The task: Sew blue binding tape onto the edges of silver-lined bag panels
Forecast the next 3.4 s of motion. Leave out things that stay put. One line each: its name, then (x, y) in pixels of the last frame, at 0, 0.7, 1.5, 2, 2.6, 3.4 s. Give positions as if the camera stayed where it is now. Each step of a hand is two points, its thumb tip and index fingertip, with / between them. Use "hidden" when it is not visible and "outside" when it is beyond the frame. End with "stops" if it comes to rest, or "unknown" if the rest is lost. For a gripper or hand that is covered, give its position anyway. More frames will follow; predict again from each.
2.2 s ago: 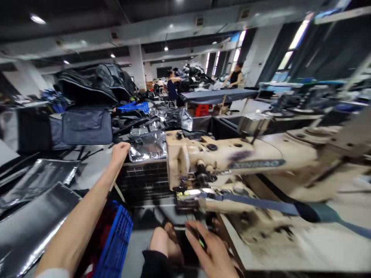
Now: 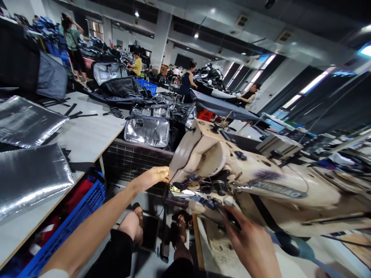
green-handled thread snips: (232, 220) (232, 221) (233, 222) (236, 224) (239, 225) (152, 199)
left hand: (170, 179)/(170, 182) (168, 181)/(169, 180) (151, 168)/(153, 168) (170, 181)/(167, 185) (169, 176)/(165, 178) (156, 173)/(151, 177)
right hand: (227, 217)/(222, 207) (226, 217)/(221, 209) (228, 218)/(224, 209) (227, 217)/(224, 210) (232, 223)/(229, 210) (158, 186)/(153, 189)

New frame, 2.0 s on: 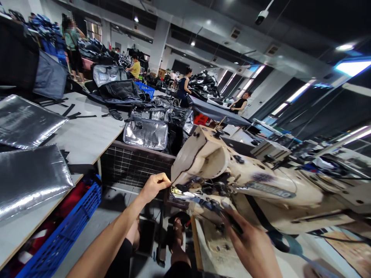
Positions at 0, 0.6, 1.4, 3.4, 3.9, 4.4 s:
green-handled thread snips: (234, 224) (236, 224) (155, 201) hidden (151, 236) (162, 218)
left hand: (171, 183)/(168, 187) (170, 178)/(166, 180) (158, 175)/(153, 179) (47, 171)/(45, 162) (114, 186)/(124, 167) (144, 181)/(143, 189)
right hand: (226, 218)/(222, 210) (231, 222)/(227, 211) (161, 187)/(155, 191) unknown

